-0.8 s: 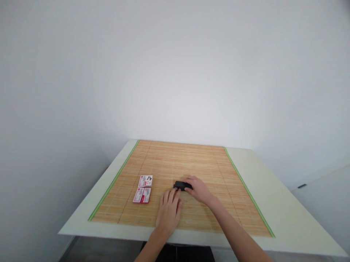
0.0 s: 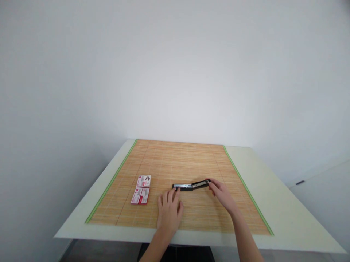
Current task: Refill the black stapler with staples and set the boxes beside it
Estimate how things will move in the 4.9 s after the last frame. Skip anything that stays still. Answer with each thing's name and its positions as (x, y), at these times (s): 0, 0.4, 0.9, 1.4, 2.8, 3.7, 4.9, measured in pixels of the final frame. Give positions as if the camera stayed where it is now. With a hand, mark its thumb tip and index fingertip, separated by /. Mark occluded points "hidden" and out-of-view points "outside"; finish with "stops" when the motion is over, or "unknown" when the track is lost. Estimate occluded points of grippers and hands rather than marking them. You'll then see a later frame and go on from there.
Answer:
black stapler: (189, 187) (190, 188) (190, 188) (190, 188) (190, 188) (190, 188) (194, 196)
red and white staple box: (144, 196) (146, 194) (177, 210) (191, 211) (181, 209) (190, 209) (190, 209)
strip of metal staples: hidden hidden hidden hidden hidden (184, 208) (186, 197)
left hand: (180, 202)/(182, 189) (156, 197)/(157, 189) (174, 215)/(179, 200) (190, 218)/(193, 200) (179, 216)/(180, 206) (178, 215)/(179, 204) (183, 201)/(182, 194)

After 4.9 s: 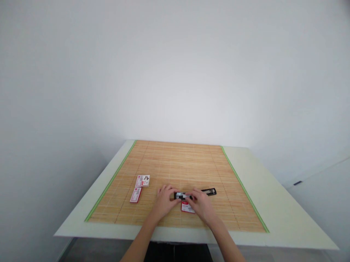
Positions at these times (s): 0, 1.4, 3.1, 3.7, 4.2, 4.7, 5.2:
black stapler: (191, 194) (189, 195) (192, 194) (187, 194) (181, 195) (197, 195) (197, 195)
red and white staple box: (188, 207) (188, 207) (188, 207) (188, 207) (188, 207) (189, 208) (175, 200)
left hand: (181, 200)/(180, 193) (181, 200)/(180, 193) (181, 199)/(181, 192) (181, 200)/(180, 192) (181, 199)/(180, 193) (186, 206)/(185, 194) (178, 207)/(177, 190)

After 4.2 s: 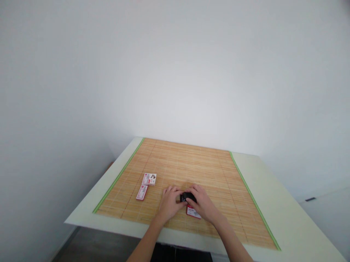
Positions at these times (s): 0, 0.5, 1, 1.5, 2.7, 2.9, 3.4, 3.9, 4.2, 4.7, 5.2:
black stapler: (188, 197) (204, 199) (204, 200) (200, 201) (196, 201) stops
red and white staple box: (193, 213) (195, 212) (181, 202) (185, 204) (189, 205) (189, 205) (189, 205) hidden hidden hidden hidden
red-bordered white staple box: (146, 179) (146, 179) (146, 179) (146, 179) (146, 179) (146, 179) (142, 173) (169, 191) (187, 204) (188, 206) (189, 206)
left hand: (188, 202)/(186, 196) (192, 210)/(192, 198) (184, 209)/(183, 192) (186, 215)/(188, 197) (181, 202)/(179, 181) (157, 184)/(152, 170) (150, 177)/(144, 167) unknown
right hand: (189, 199)/(185, 194) (205, 200)/(203, 199) (206, 202)/(204, 202) (205, 205)/(200, 203) (203, 204)/(198, 201) (204, 204)/(197, 204) (203, 205)/(197, 206) (202, 205)/(197, 202) (201, 208)/(197, 202) (197, 216)/(195, 203) (197, 216)/(197, 203)

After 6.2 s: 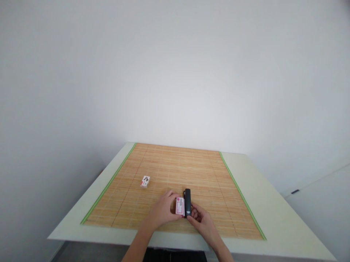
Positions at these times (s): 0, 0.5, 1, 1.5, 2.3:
small white staple box with stapler picture: (145, 181) (145, 181) (149, 181) (178, 190) (181, 192)
left hand: (183, 218)/(183, 200) (184, 216)/(182, 192) (148, 179)/(147, 178) (179, 188)/(178, 190) (178, 198)/(179, 194)
right hand: (188, 216)/(188, 204) (189, 216)/(188, 203) (189, 222)/(195, 203) (187, 220)/(191, 203) (186, 219)/(190, 202)

